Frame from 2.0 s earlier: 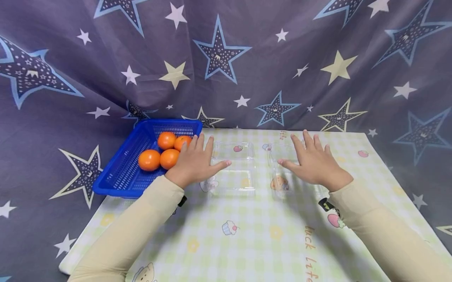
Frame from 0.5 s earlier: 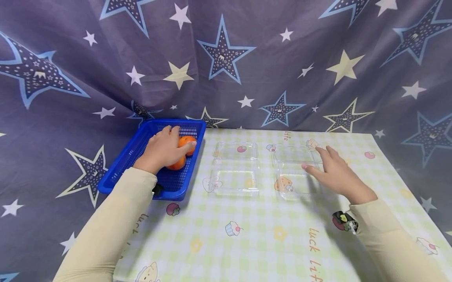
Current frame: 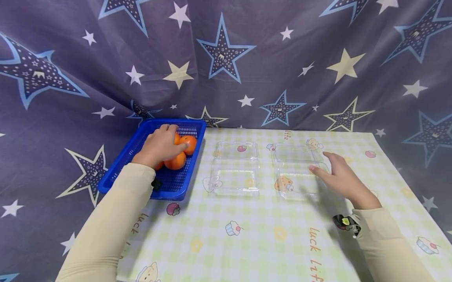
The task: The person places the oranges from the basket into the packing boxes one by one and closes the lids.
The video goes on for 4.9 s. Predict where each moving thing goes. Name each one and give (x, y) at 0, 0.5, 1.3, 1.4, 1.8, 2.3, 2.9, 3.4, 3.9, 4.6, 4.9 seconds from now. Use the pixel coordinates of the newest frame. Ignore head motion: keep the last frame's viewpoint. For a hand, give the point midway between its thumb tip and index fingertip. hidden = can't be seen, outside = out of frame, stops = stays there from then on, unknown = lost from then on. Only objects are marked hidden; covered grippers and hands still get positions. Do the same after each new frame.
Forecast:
orange: (176, 161) (176, 161) (176, 161) (176, 161) (182, 159) (180, 159) (179, 157) (180, 151) (182, 143) (190, 135) (197, 133)
left hand: (178, 135) (177, 143) (175, 158) (175, 159) (176, 160) (176, 161) (175, 158) (174, 152) (177, 142) (183, 134) (190, 133)
right hand: (310, 157) (313, 163) (319, 168) (320, 169) (321, 170) stops

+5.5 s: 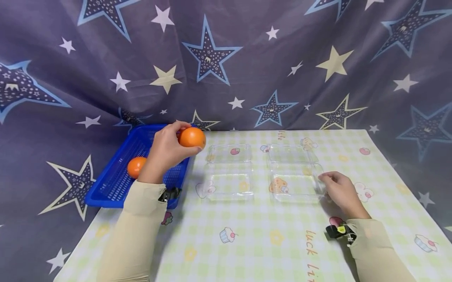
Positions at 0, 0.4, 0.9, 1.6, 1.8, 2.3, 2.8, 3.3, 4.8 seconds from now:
orange: (192, 139) (199, 140) (219, 141) (243, 140) (249, 143) (269, 149) (285, 163) (290, 172) (294, 181)
left hand: (190, 137) (197, 139) (216, 139) (239, 135) (245, 140) (266, 149) (280, 162) (284, 171) (285, 180)

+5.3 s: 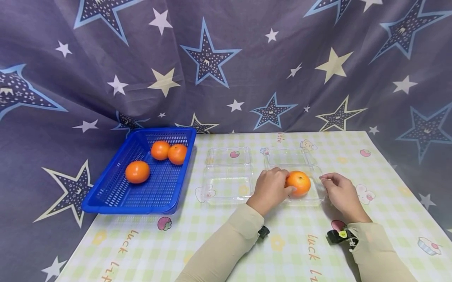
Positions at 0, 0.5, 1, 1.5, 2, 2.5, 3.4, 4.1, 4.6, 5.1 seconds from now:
orange: (297, 184) (304, 184) (308, 184) stops
left hand: (286, 183) (289, 186) (292, 187) (293, 187) (293, 188) (293, 190) (273, 176) (241, 153) (220, 145) (201, 142)

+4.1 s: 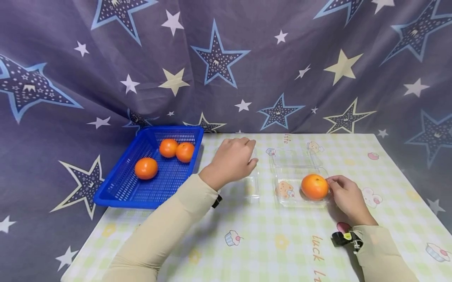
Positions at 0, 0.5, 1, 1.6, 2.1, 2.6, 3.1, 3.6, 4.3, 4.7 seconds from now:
left hand: (248, 152) (227, 144) (209, 141) (193, 140) (186, 142) (184, 147) (184, 149) stops

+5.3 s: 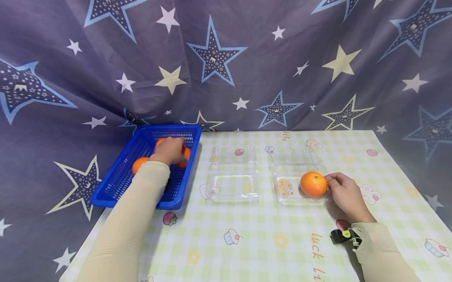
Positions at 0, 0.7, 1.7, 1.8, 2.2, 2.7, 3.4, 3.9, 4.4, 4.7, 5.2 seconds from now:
orange: (183, 157) (180, 164) (176, 177) (176, 177) (175, 176) (172, 170) (171, 156) (176, 152) (191, 149) (203, 150) (217, 150)
left hand: (179, 155) (178, 162) (179, 177) (179, 178) (178, 179) (175, 172) (173, 159) (175, 155) (189, 152) (201, 153) (217, 153)

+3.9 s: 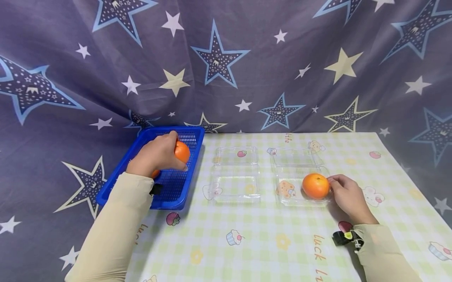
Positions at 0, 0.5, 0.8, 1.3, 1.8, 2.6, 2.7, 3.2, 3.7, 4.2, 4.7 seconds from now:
orange: (180, 153) (195, 150) (206, 151) (220, 151) (233, 145) (254, 146) (255, 146) (263, 151) (282, 164) (292, 173) (295, 177)
left hand: (179, 156) (193, 153) (205, 153) (220, 153) (232, 146) (251, 146) (253, 146) (260, 152) (276, 164) (285, 173) (288, 178)

